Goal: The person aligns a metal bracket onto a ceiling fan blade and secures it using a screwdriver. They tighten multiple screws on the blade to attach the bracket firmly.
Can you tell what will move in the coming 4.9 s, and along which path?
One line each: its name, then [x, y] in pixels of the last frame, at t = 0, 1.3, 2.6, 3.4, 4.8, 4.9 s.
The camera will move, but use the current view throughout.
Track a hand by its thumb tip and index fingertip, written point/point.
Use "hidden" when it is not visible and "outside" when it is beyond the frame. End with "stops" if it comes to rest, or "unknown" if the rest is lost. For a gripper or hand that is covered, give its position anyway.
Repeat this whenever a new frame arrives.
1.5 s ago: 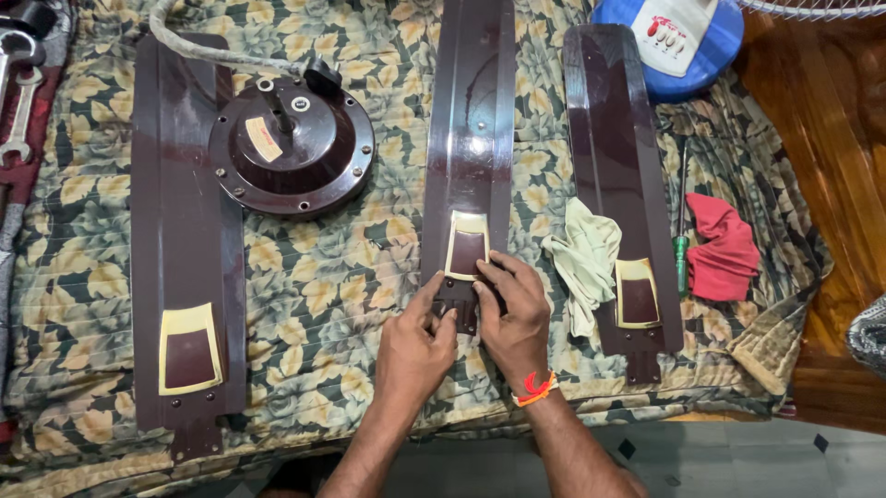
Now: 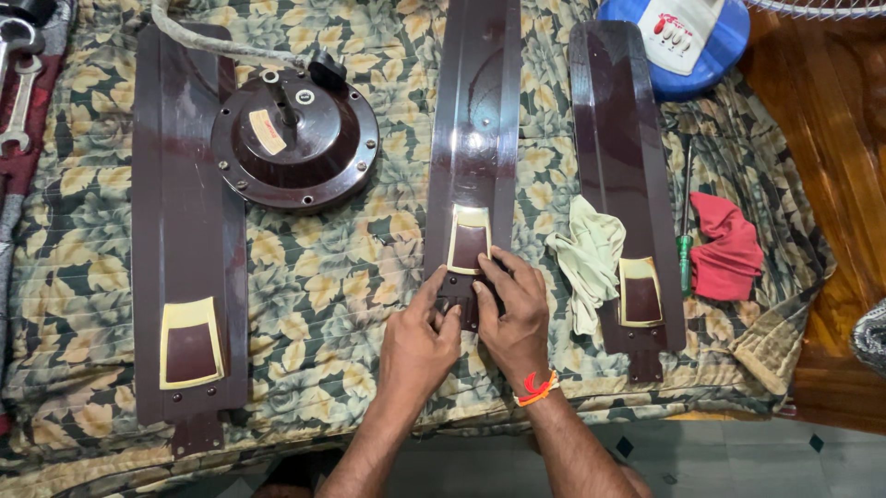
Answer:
maroon fan blade with bracket and gold trim: [473, 149] [476, 151] [507, 180] [494, 197] [496, 208] [497, 213]
left hand: [455, 311]/[441, 270] [446, 307]/[432, 277] [446, 297]/[432, 261] [451, 304]/[443, 279] [460, 328]/[455, 304] [464, 328]/[461, 308]
right hand: [481, 284]/[484, 257] [468, 295]/[475, 253] [515, 298]/[507, 279] [494, 319]/[488, 302] [511, 326]/[502, 306] [513, 333]/[504, 313]

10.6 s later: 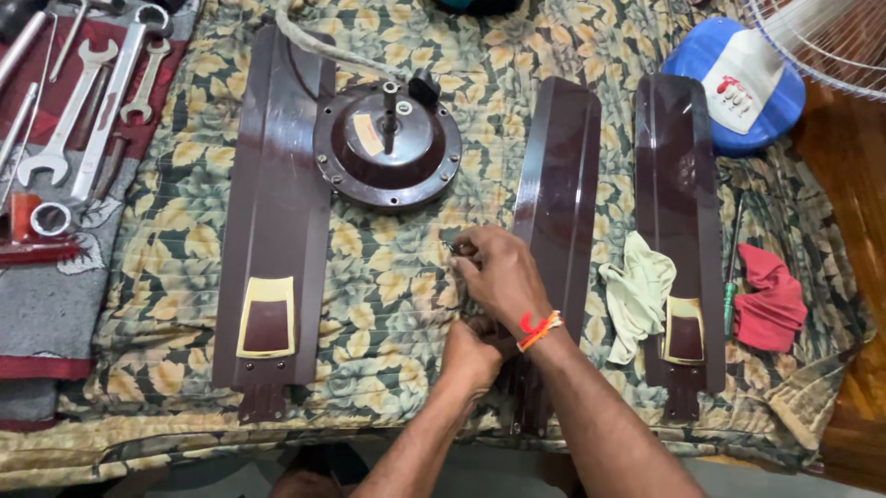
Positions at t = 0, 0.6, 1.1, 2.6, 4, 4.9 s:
small metal screw: [450, 246] [555, 290] [551, 319] [544, 327] stops
left hand: [521, 340]/[513, 336] [520, 337]/[522, 323] stops
right hand: [457, 257]/[459, 239] [563, 296]/[562, 284] [563, 326]/[560, 315] [555, 330]/[550, 320] [550, 332]/[556, 322] [547, 328]/[551, 319]

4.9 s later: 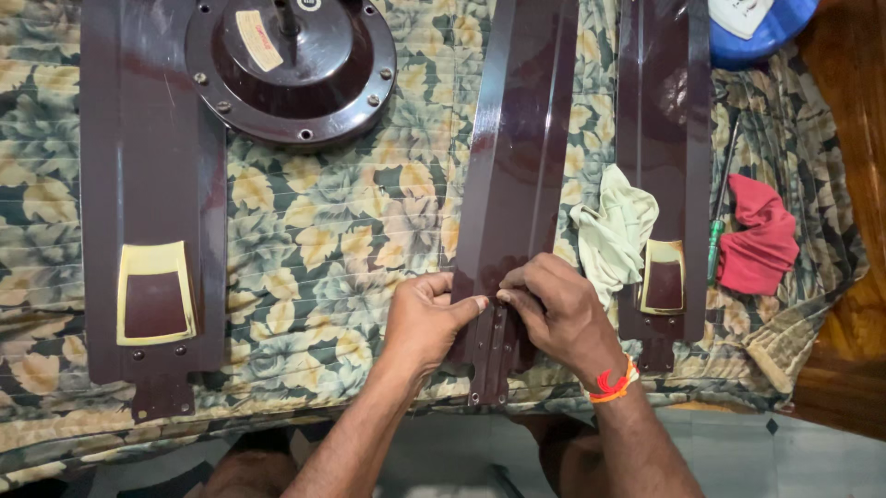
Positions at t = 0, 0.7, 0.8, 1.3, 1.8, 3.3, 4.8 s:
maroon fan blade with bracket and gold trim: [516, 177] [516, 178] [516, 179] [515, 178] [514, 178] [526, 161] [513, 197]
small metal screw: hidden hidden hidden hidden hidden [378, 179] [513, 320]
right hand: [505, 293]/[510, 283] [515, 295]/[512, 285] [513, 294]/[514, 284] [506, 297]/[512, 287] [509, 295]/[511, 284] [389, 189]/[386, 170] [526, 328]/[521, 315]

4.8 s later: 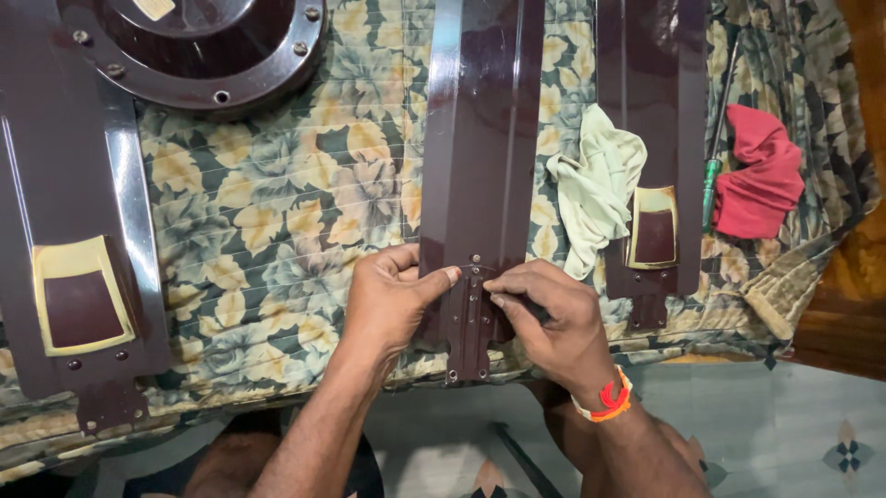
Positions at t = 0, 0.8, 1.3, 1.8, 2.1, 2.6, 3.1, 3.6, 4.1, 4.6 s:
maroon fan blade with bracket and gold trim: [480, 149] [478, 151] [476, 153] [476, 151] [482, 142] [486, 134] stops
small metal screw: [486, 290] [473, 302] [468, 297] [469, 299] stops
right hand: [502, 298]/[494, 285] [484, 308]/[481, 293] [480, 302]/[475, 296] [484, 307]/[473, 294] [484, 306]/[483, 294] stops

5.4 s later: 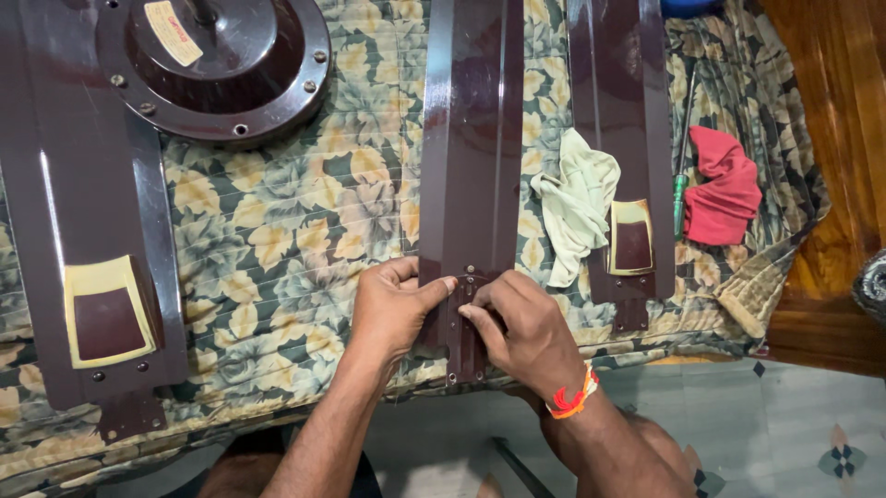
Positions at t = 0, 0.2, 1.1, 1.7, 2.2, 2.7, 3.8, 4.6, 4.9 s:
maroon fan blade with bracket and gold trim: [473, 158] [474, 157] [473, 147] [468, 145] [461, 146] [457, 131] [458, 128] [460, 132] [458, 136]
green-handled screwdriver: [682, 158] [682, 158] [682, 158] [682, 158] [670, 153] [662, 160] [646, 179] [735, 229] [626, 222]
small metal screw: [471, 268] [470, 268] [468, 265] [462, 265] [455, 261] [448, 241] stops
small metal screw: [468, 306] [467, 305] [464, 304] [462, 304] [454, 298] [446, 280] [449, 278] stops
left hand: [450, 280]/[450, 270] [451, 280]/[451, 270] [447, 275]/[449, 266] [441, 277]/[442, 261] [433, 273]/[433, 254] [425, 252]/[426, 233] [426, 255]/[426, 232] stops
right hand: [466, 308]/[480, 302] [470, 311]/[477, 299] [458, 292]/[482, 293] [683, 208]/[679, 204] [656, 216]/[682, 207] [645, 217]/[671, 211] [644, 210]/[640, 188] [845, 221]/outside [685, 191]/[773, 158]

